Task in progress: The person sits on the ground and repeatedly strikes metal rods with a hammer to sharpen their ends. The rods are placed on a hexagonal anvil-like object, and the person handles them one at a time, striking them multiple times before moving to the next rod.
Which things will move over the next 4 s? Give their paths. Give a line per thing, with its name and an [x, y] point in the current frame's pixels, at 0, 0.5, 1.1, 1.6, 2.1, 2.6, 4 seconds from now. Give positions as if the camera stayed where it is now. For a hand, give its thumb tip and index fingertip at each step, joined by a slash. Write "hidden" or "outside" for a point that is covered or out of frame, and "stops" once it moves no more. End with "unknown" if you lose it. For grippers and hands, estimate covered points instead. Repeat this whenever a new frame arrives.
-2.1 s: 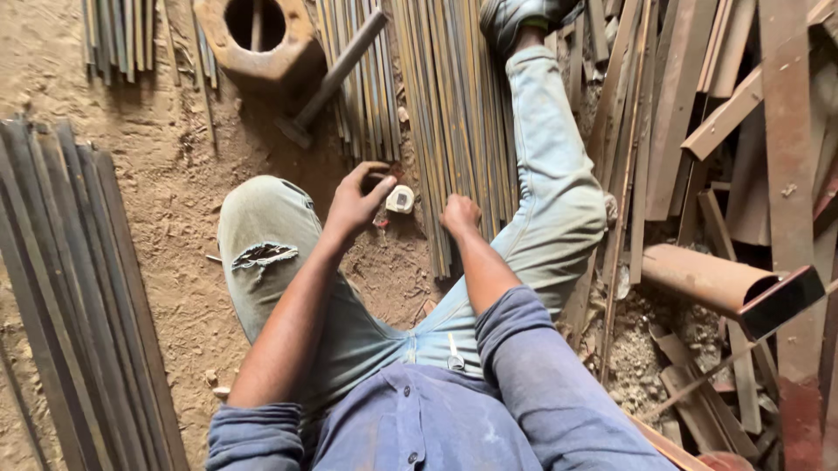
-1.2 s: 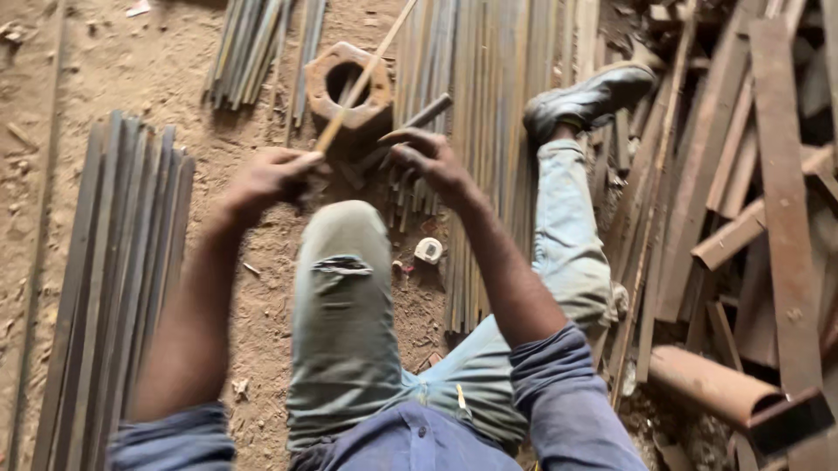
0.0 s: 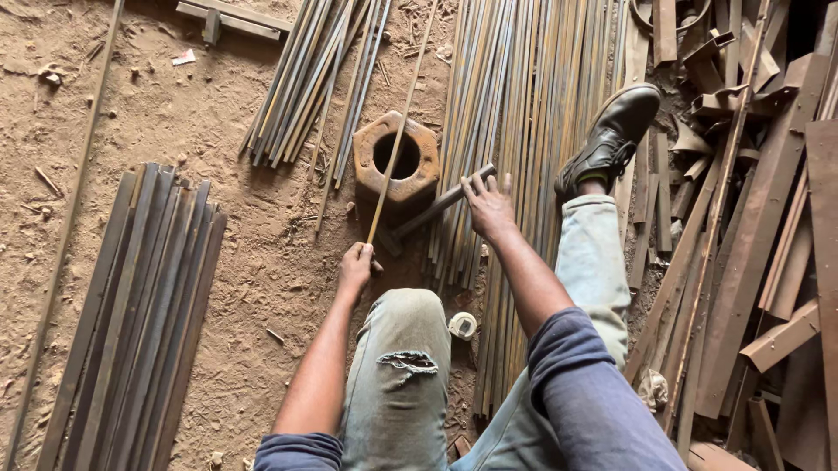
hammer with dark handle: [429, 212] [430, 238] [420, 252] stops
left hand: [368, 245]/[373, 255] [376, 237]/[376, 243] stops
right hand: [489, 206]/[463, 178] [481, 244]/[479, 235] [444, 272]/[449, 259] [448, 270]/[454, 255] stops

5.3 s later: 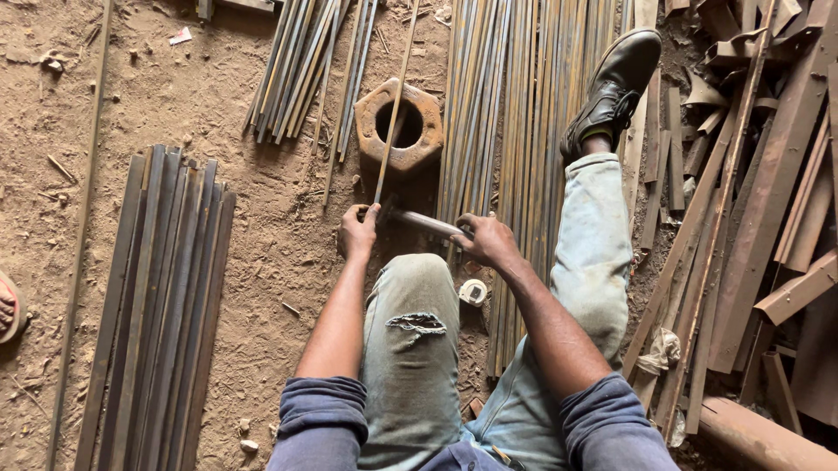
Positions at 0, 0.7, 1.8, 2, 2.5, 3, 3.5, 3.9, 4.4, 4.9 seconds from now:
hammer with dark handle: [427, 222] [427, 225] [406, 237] [406, 237] [406, 237] [406, 237] [406, 237] [406, 237] [405, 272] [405, 284]
thin square metal rod: [395, 105] [395, 102] [393, 108] [387, 105] [373, 94] [374, 93] stops
thin square metal rod: hidden hidden hidden hidden hidden [491, 151] [408, 124] [413, 105] [416, 100] [421, 98]
left hand: [377, 204]/[369, 210] [376, 206]/[372, 209] [374, 197]/[371, 198] [365, 191]/[364, 203] [339, 171]/[335, 173] [442, 260]/[429, 260] [370, 242]/[371, 251] [379, 212]/[384, 223] [381, 215]/[383, 226] [387, 219]/[383, 228]
right hand: [454, 241]/[460, 227] [454, 242]/[460, 230] [530, 271]/[540, 262] [532, 270]/[538, 263] [529, 268]/[537, 262] [474, 216]/[467, 217] [388, 187]/[380, 182] [414, 276]/[411, 267] [408, 294]/[404, 286] [353, 166]/[370, 157]

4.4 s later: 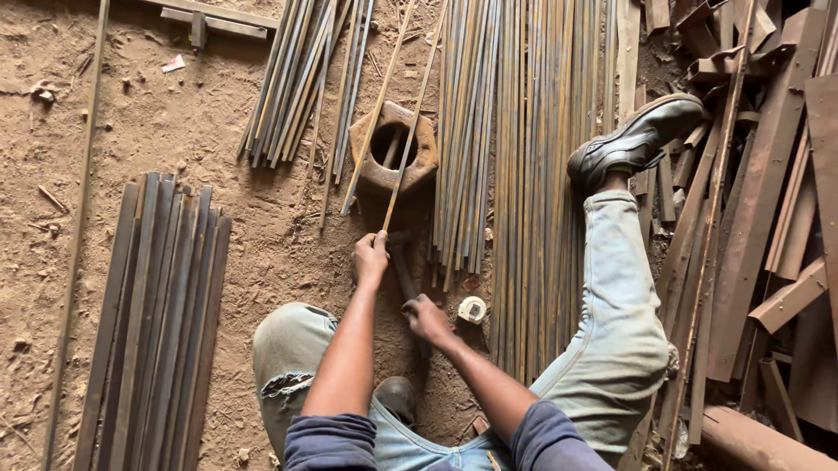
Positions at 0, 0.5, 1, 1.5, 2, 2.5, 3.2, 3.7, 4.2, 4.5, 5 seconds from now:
hammer with dark handle: [407, 288] [409, 300] [409, 300] [409, 300] [409, 300] [405, 301] [410, 304] [431, 311] [435, 277] [437, 258] [538, 134]
thin square metal rod: [378, 107] [378, 107] [404, 84] [438, 109] hidden hidden hidden hidden hidden hidden hidden
thin square metal rod: [415, 118] [419, 116] [415, 120] [399, 116] [399, 115] [405, 116] [416, 130] [524, 98] [525, 97] [400, 148] [389, 134]
left hand: [382, 231]/[384, 242] [387, 235]/[384, 244] [386, 234]/[388, 247] [384, 233]/[389, 251] [382, 232]/[385, 250] [380, 233]/[382, 251] [401, 231]/[412, 243] [512, 104]/[558, 123] [511, 116]/[554, 121] [394, 206]/[399, 230] [376, 209]/[382, 229]
right hand: [410, 309]/[406, 301] [353, 183]/[369, 174] [390, 140]/[380, 163] [431, 216]/[426, 235] [498, 279]/[507, 277] [413, 342]/[410, 323] [411, 335]/[405, 312] [418, 323]/[424, 302] [413, 318]/[404, 313] [446, 302]/[443, 299] [514, 218]/[519, 200]

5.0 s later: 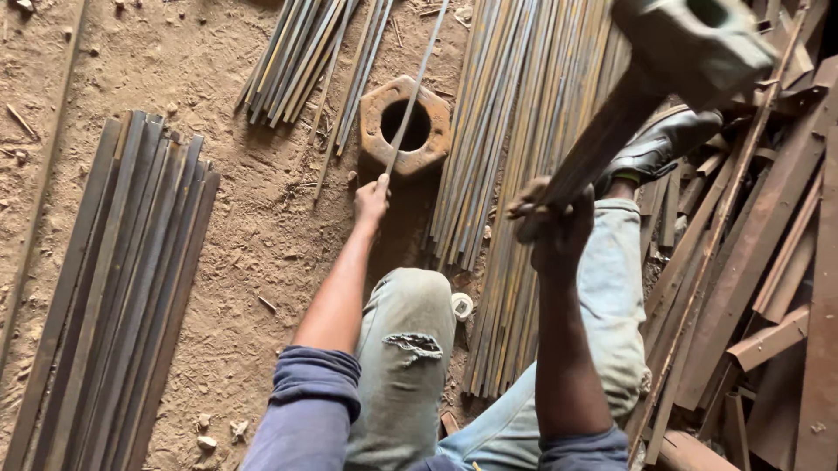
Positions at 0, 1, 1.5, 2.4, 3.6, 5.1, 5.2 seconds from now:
hammer with dark handle: [615, 124] [451, 159] [462, 192] [464, 207] [486, 154] [453, 185] [452, 183]
thin square metal rod: [414, 97] [412, 119] [446, 146] [458, 129] [411, 103] [400, 121] [404, 113]
left hand: [386, 175]/[388, 196] [373, 227]/[374, 246] [429, 211]/[436, 228] [459, 166]/[464, 173] [371, 194]/[372, 207] [372, 207]/[368, 191] [376, 200]/[377, 188]
right hand: [546, 210]/[554, 192] [457, 201]/[453, 213] [473, 215]/[458, 234] [471, 222]/[460, 240] [497, 210]/[486, 221] [464, 222]/[466, 221] [465, 223]/[469, 219]

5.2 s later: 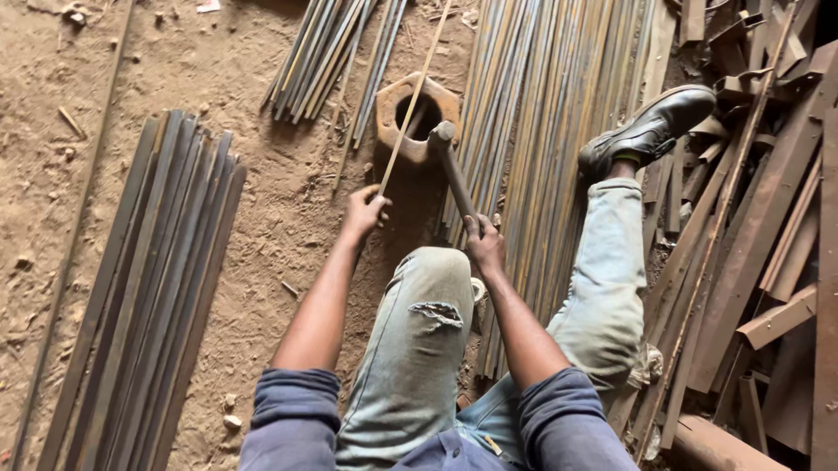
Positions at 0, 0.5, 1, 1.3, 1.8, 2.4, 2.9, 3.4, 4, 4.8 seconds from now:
hammer with dark handle: [456, 181] [440, 146] [451, 179] [442, 152] [453, 181] [467, 173] [469, 122] [513, 68] [452, 191] [437, 164]
thin square metal rod: [409, 115] [490, 147] [600, 141] [540, 150] [383, 193] [422, 100] [353, 223] [361, 209] [405, 101] [577, 100]
left hand: [382, 198]/[383, 188] [474, 166]/[496, 145] [573, 127]/[610, 153] [523, 147]/[560, 159] [340, 287]/[339, 316] [382, 188]/[385, 198] [341, 234]/[344, 234] [326, 290]/[329, 304] [370, 206]/[361, 181] [569, 153]/[607, 96]
right hand: [469, 217]/[473, 215] [463, 226]/[470, 220] [459, 225]/[464, 220] [462, 222]/[467, 217] [466, 218]/[472, 215] [485, 211]/[473, 232] [474, 163]/[470, 173] [496, 137]/[484, 140] [466, 227]/[472, 236] [460, 236]/[465, 232]

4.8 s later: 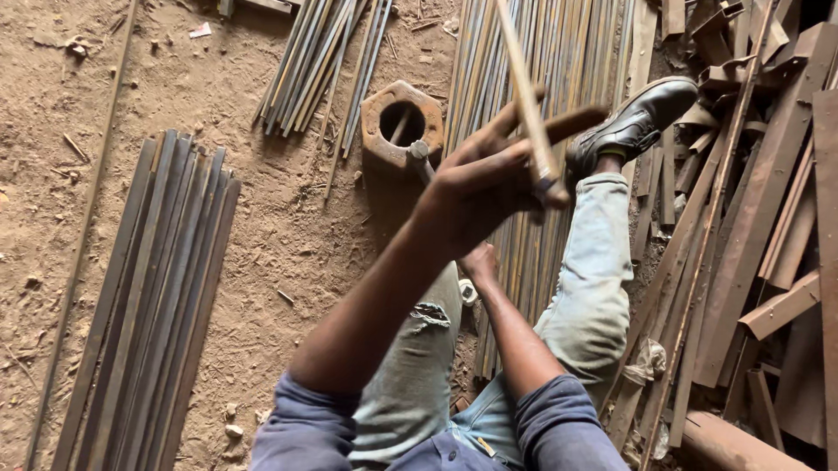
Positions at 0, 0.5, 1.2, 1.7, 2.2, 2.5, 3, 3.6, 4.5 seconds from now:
hammer with dark handle: [427, 173] [437, 197] [480, 138] [447, 153] [446, 208] [432, 184] [434, 185] [448, 195] [454, 158]
thin square metal rod: [524, 92] [547, 73] [398, 132] [408, 128] [434, 134] [515, 90] [539, 75] [401, 116] [382, 203]
left hand: [519, 142]/[555, 87] [535, 120]/[580, 147] [364, 240]/[370, 257] [372, 231]/[375, 247] [422, 213]/[434, 229] [502, 99]/[542, 108] [523, 78]/[560, 96] [374, 220]/[379, 236] [331, 360]/[332, 382]
right hand: [454, 241]/[459, 238] [454, 241]/[456, 243] [486, 203]/[479, 215] [449, 193]/[456, 212] [449, 240]/[459, 252] [454, 250]/[465, 254] [456, 243]/[463, 241] [461, 230]/[460, 251] [462, 203]/[468, 219]

